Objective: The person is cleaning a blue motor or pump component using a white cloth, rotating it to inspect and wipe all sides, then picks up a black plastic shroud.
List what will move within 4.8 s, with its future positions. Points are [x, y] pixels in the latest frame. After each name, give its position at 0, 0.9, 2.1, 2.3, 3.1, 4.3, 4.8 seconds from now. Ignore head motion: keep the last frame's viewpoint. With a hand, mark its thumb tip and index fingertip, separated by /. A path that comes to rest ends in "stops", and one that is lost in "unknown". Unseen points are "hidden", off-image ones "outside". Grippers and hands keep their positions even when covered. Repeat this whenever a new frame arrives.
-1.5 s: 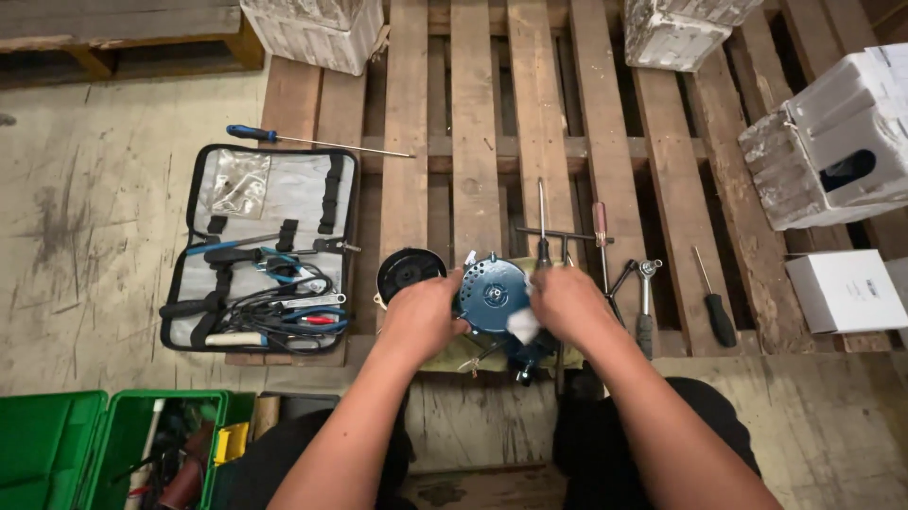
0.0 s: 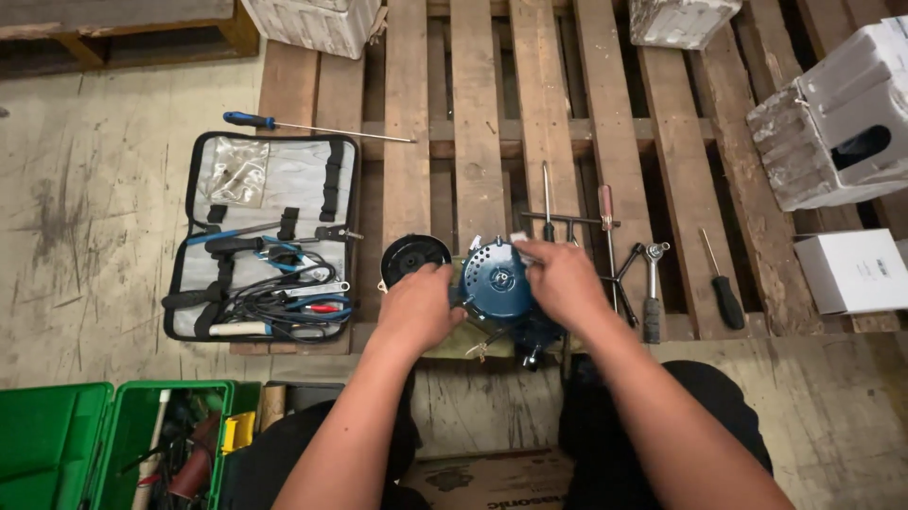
white cloth: [521, 245] [509, 249] [516, 320] [486, 290] [498, 302] [518, 318] [518, 319]
left hand: [463, 318]/[449, 276] [468, 316]/[467, 260] [470, 314]/[468, 258] [468, 311]/[467, 261] [429, 311]/[440, 256] [478, 317]/[469, 254] [478, 319]/[469, 254]
right hand: [534, 273]/[511, 254] [517, 274]/[499, 256] [511, 307]/[506, 294] [491, 329]/[476, 301] [515, 324]/[490, 308] [524, 309]/[518, 290] [517, 309]/[513, 297]

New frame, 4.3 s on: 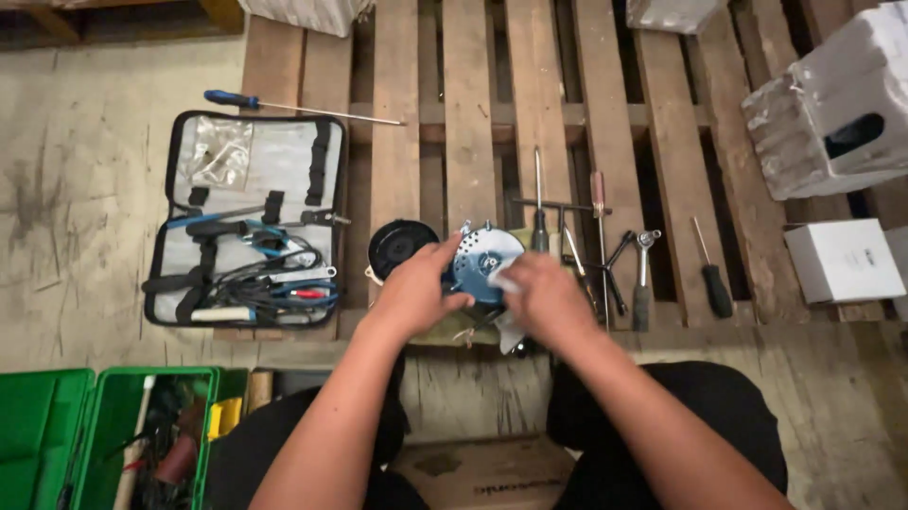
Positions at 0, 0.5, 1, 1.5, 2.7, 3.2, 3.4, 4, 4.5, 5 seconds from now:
white cloth: [506, 300] [506, 302] [478, 282] [516, 270] [560, 283] [637, 268] [606, 283] [570, 278] stops
left hand: [464, 299]/[456, 234] [464, 301]/[457, 234] [465, 299]/[459, 235] [468, 300]/[456, 240] [379, 287]/[375, 251] [393, 280]/[389, 260] [384, 266]/[381, 250] [369, 268]/[367, 255] [399, 269]/[393, 262] [401, 275]/[396, 265]
right hand: [513, 291]/[507, 272] [505, 291]/[501, 279] [492, 303]/[473, 281] [526, 263]/[501, 232] [588, 242]/[583, 223] [646, 245]/[641, 238] [622, 247]/[619, 237] [571, 271]/[577, 258] [569, 263]/[578, 247] [568, 256]/[574, 242]

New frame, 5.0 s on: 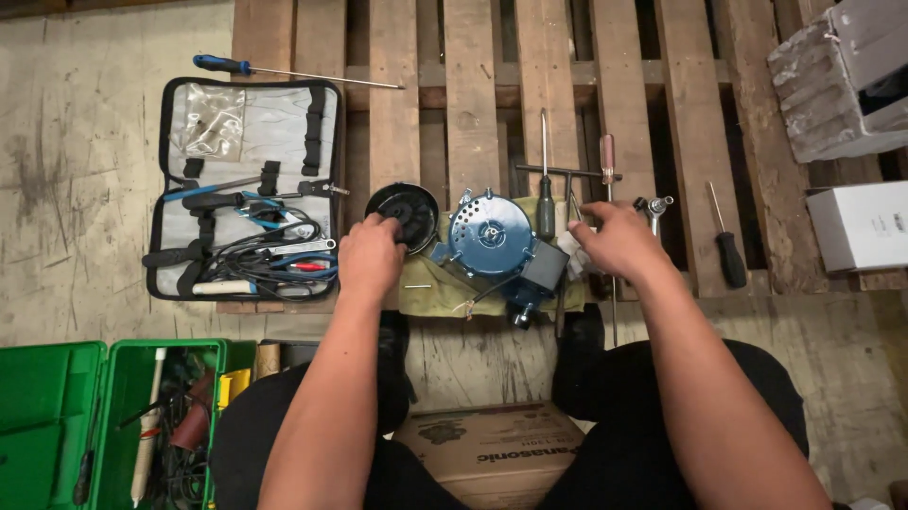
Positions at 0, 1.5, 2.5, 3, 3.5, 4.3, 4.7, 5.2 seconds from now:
black plastic fan disc: [403, 215] [355, 177] [498, 174] [538, 200] [587, 178] [590, 171] [625, 156] [655, 143]
small black-handled screwdriver: hidden [382, 221] [382, 221] [382, 221] [402, 221] [377, 186] [400, 221] [406, 221]
left hand: [401, 249]/[396, 238] [344, 173]/[327, 161] [477, 199]/[480, 165] [528, 264]/[486, 186] [392, 249]/[379, 238] [344, 210]/[350, 212] [363, 235]/[369, 232] [356, 244]/[365, 234]
right hand: [572, 226]/[580, 212] [556, 204]/[561, 191] [505, 207]/[507, 176] [547, 196]/[543, 166] [600, 180]/[584, 157] [595, 175]/[591, 164] [630, 161]/[623, 144] [664, 150]/[654, 128]

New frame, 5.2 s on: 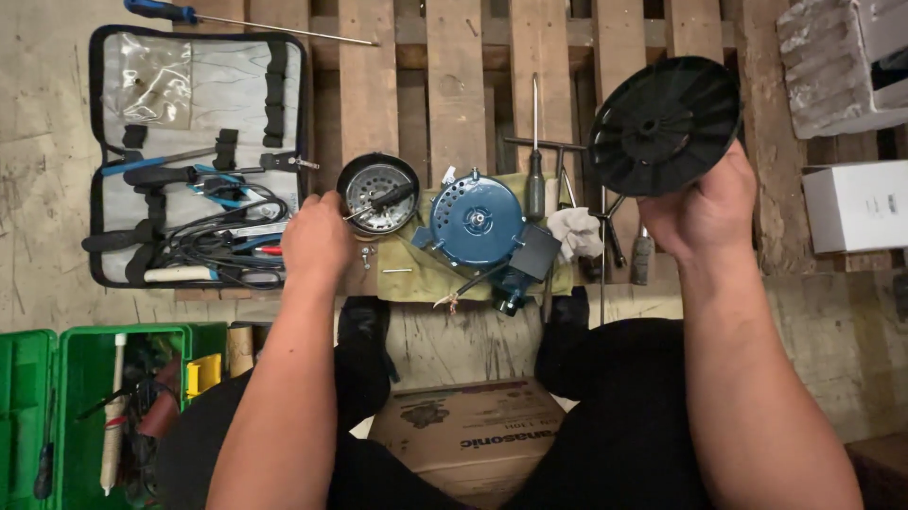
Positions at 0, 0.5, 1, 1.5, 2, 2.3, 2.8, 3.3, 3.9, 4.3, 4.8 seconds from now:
black plastic fan disc: [664, 126] [702, 113] [764, 99] [654, 130] [582, 173] [578, 177] [575, 180] [571, 181] [550, 194] [500, 214] [478, 202]
small black-handled screwdriver: [384, 201] [382, 200] [374, 191] [372, 189] [358, 207] stops
left hand: [329, 227]/[339, 215] [334, 230]/[338, 218] [338, 227]/[335, 214] [343, 231]/[341, 216] [461, 228]/[466, 199] [475, 234]/[481, 214] [478, 228]/[480, 219] [483, 228]/[478, 221] [482, 225]/[481, 223] [478, 232]/[471, 223] [442, 213]/[445, 200]
right hand: [675, 137]/[665, 109] [714, 124]/[698, 100] [788, 109]/[747, 90] [669, 125]/[662, 129] [598, 184]/[585, 149] [592, 182]/[582, 154] [587, 183]/[576, 152] [582, 183]/[570, 156] [555, 197]/[545, 169] [514, 215]/[509, 199] [488, 218]/[488, 205]

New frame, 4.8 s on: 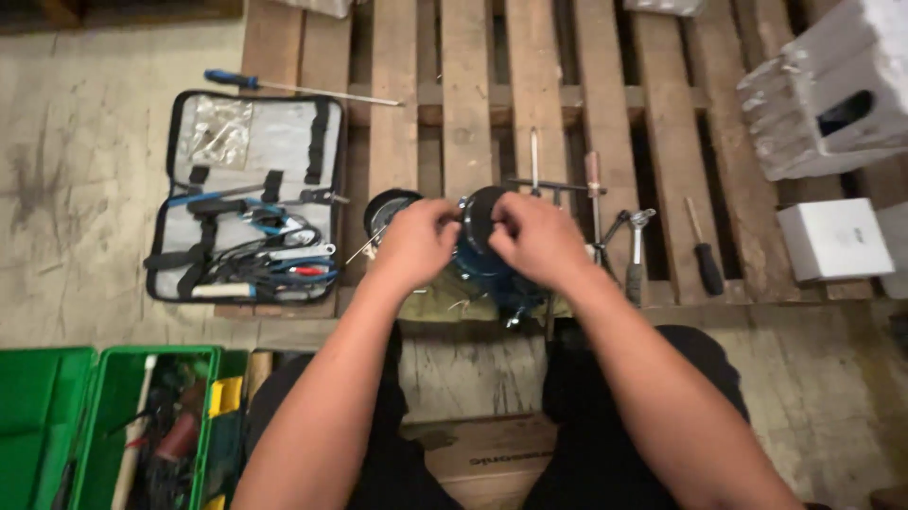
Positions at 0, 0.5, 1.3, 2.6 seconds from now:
black plastic fan disc: [485, 217] [482, 193] hidden [476, 232]
left hand: [455, 227]/[457, 218] [516, 266]/[514, 244] [514, 226]/[499, 192] [459, 230]/[457, 203]

